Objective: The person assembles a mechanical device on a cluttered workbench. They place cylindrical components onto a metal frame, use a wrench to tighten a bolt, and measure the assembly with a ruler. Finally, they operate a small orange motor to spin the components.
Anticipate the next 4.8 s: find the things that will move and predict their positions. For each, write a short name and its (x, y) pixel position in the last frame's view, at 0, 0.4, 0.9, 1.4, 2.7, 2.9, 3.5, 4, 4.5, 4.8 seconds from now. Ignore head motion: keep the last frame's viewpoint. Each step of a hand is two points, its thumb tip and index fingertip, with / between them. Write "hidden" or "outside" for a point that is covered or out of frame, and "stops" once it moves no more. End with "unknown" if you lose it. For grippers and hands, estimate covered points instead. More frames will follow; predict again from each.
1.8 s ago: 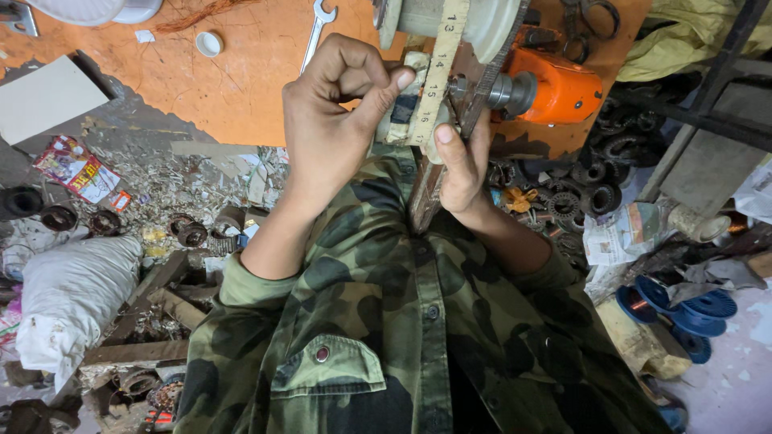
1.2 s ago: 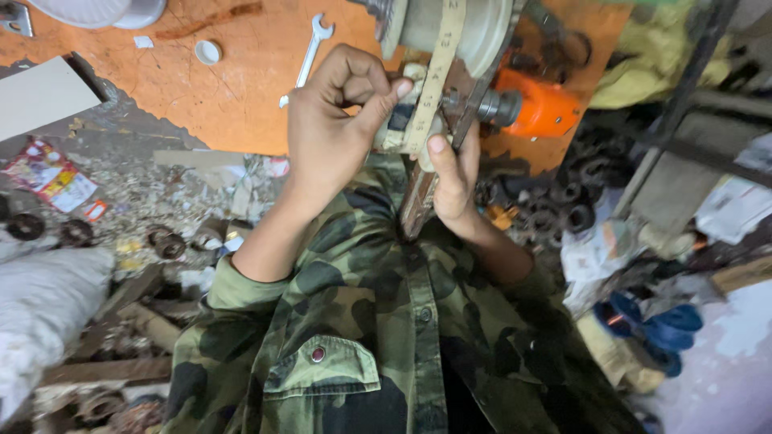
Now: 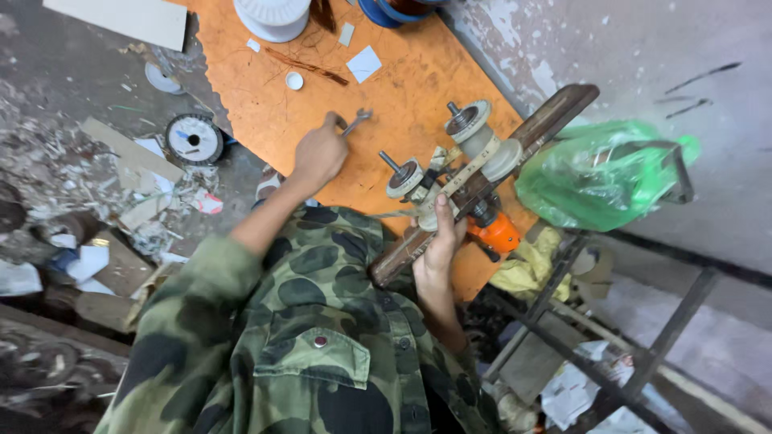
silver open-ended wrench: (349, 128) (355, 198) (368, 201) hidden (382, 190) (379, 192) (369, 196) (360, 200) (388, 191) (388, 192)
beige measuring tape: (464, 174) (453, 186) (455, 183) (460, 181) (456, 181) (458, 183) (464, 178) (456, 183) (458, 180) (463, 182)
left hand: (343, 134)/(339, 122) (351, 213)/(357, 183) (370, 215)/(376, 182) (406, 158)/(417, 146) (375, 208)/(381, 170) (374, 207)/(379, 173) (402, 150)/(412, 125) (353, 220)/(359, 185) (382, 224)/(378, 177) (381, 227)/(384, 177)

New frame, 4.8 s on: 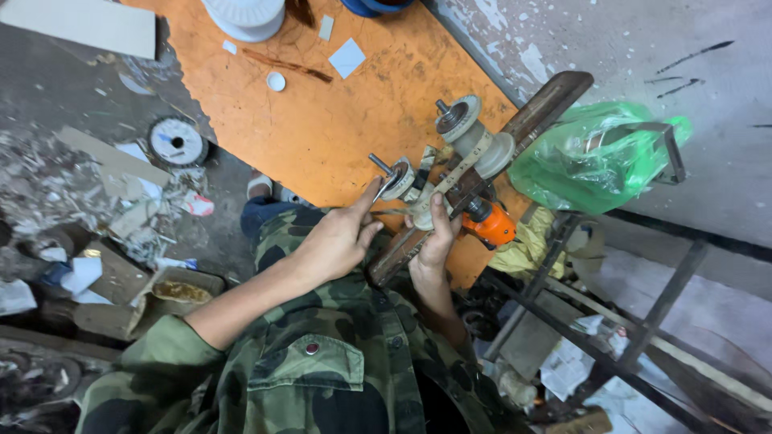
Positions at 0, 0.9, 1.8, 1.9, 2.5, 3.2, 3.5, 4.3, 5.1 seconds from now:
silver open-ended wrench: (381, 190) (371, 156) (370, 177) (373, 170) (377, 151) (329, 185) (358, 196) (378, 169) (375, 157)
beige measuring tape: (456, 174) (461, 175) (445, 165) (452, 154) (453, 149) (442, 180) (446, 172) (447, 159) (450, 148)
brown winding bar with two bobbins: (474, 183) (477, 185) (467, 167) (471, 159) (466, 158) (464, 185) (465, 183) (464, 168) (466, 159)
left hand: (376, 226)/(375, 175) (365, 165)/(374, 145) (363, 193)/(367, 179) (367, 187)/(373, 167) (369, 163)/(387, 144) (328, 207)/(331, 175) (354, 214)/(360, 179) (370, 202)/(373, 156) (368, 181)/(380, 144)
right hand: (440, 197)/(441, 189) (448, 196)/(443, 189) (443, 177)/(432, 168) (446, 168)/(440, 158) (445, 164)/(432, 157) (437, 192)/(434, 188) (438, 191)/(434, 186) (455, 167)/(433, 159) (449, 159)/(430, 151)

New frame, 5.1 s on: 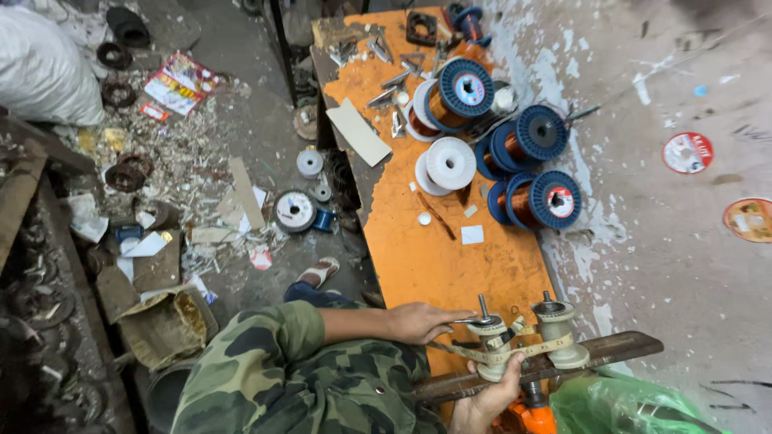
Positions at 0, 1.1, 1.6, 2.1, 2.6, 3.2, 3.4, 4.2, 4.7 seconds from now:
silver open-ended wrench: (464, 321) (426, 325) (442, 262) (457, 261) stops
beige measuring tape: (527, 351) (513, 359) (504, 358) (513, 360) (510, 361) (513, 370) (513, 372) (518, 371) (512, 369)
brown winding bar with two bobbins: (537, 368) (525, 376) (518, 375) (511, 372) (505, 374) (499, 391) (502, 392) (520, 382) (511, 381)
left hand: (450, 334)/(477, 314) (412, 332)/(427, 317) (444, 279)/(451, 258) (508, 335)/(509, 311) (510, 348)/(510, 322) (509, 354)/(503, 331) (510, 355)/(502, 333) (525, 351)/(516, 330) (524, 352)/(517, 331)
right hand: (524, 358)/(508, 344) (501, 372)/(492, 365) (494, 372)/(488, 365) (438, 369)/(453, 357) (418, 364)/(426, 363) (411, 370)/(421, 366) (412, 371)/(423, 366) (432, 364)/(440, 369) (426, 363)/(430, 365)

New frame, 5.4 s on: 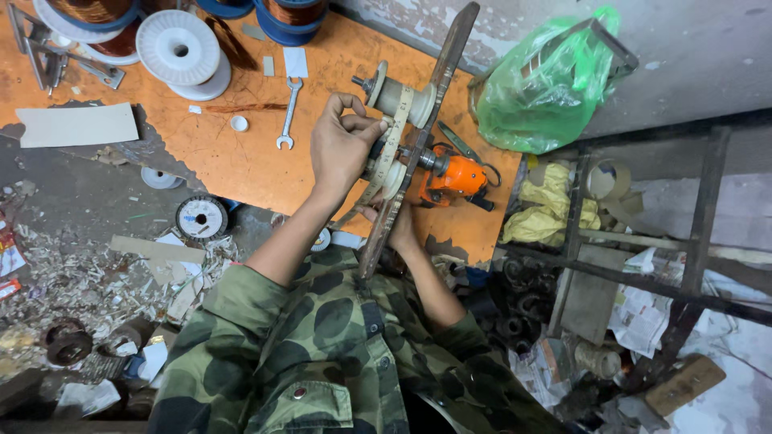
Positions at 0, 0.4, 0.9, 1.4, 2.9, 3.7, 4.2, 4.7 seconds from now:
beige measuring tape: (391, 145) (391, 147) (391, 144) (397, 135) (368, 178) (280, 244) (165, 150) (38, 35)
brown winding bar with two bobbins: (417, 147) (418, 146) (417, 148) (422, 155) (397, 130) stops
left hand: (383, 123)/(363, 114) (383, 123)/(364, 115) (384, 125)/(365, 118) (385, 135)/(366, 127) (391, 223)/(381, 212) (272, 213)/(279, 201) (166, 125)/(184, 115) outside
right hand: (359, 208)/(365, 203) (357, 205)/(367, 203) (357, 216)/(362, 211) (357, 227)/(354, 218) (406, 173)/(400, 130) (304, 278)/(284, 274) (293, 191)/(277, 179) (324, 216)/(314, 207)

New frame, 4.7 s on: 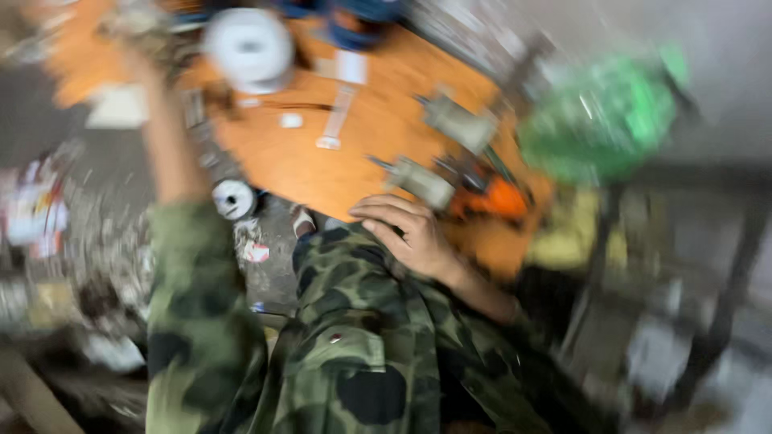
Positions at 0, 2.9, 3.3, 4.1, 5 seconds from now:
beige measuring tape: (151, 36) hidden (151, 67) stops
brown winding bar with two bobbins: (470, 157) hidden (468, 172) (495, 168) (495, 168)
right hand: (373, 225)/(365, 215) (474, 227)/(507, 216) (445, 222)/(439, 224) (452, 221)/(435, 220) (532, 247)/(541, 239)

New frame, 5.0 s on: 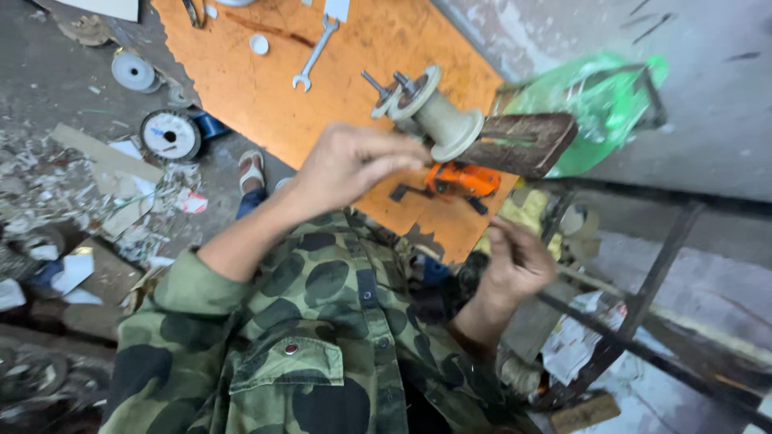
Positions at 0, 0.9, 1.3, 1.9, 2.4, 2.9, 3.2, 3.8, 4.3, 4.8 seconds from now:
brown winding bar with two bobbins: (476, 135) (466, 132) (467, 140) (466, 139) (464, 137) (465, 137) (459, 146) (432, 152) stops
left hand: (409, 167)/(417, 158) (402, 60)/(407, 48) (372, 110)/(389, 97) (376, 101)/(389, 89) (376, 99)/(388, 88) (386, 92)/(386, 81) (402, 69)/(400, 71) (363, 107)/(366, 87) (361, 108)/(366, 90) (372, 78)/(376, 61)
right hand: (495, 226)/(505, 219) (522, 90)/(541, 75) (524, 94)/(542, 80) (521, 96)/(540, 79) (518, 99)/(537, 81) (515, 102)/(535, 85) (495, 130)/(512, 112) (472, 80)/(482, 71) (464, 183)/(476, 173) (364, 221)/(377, 213)

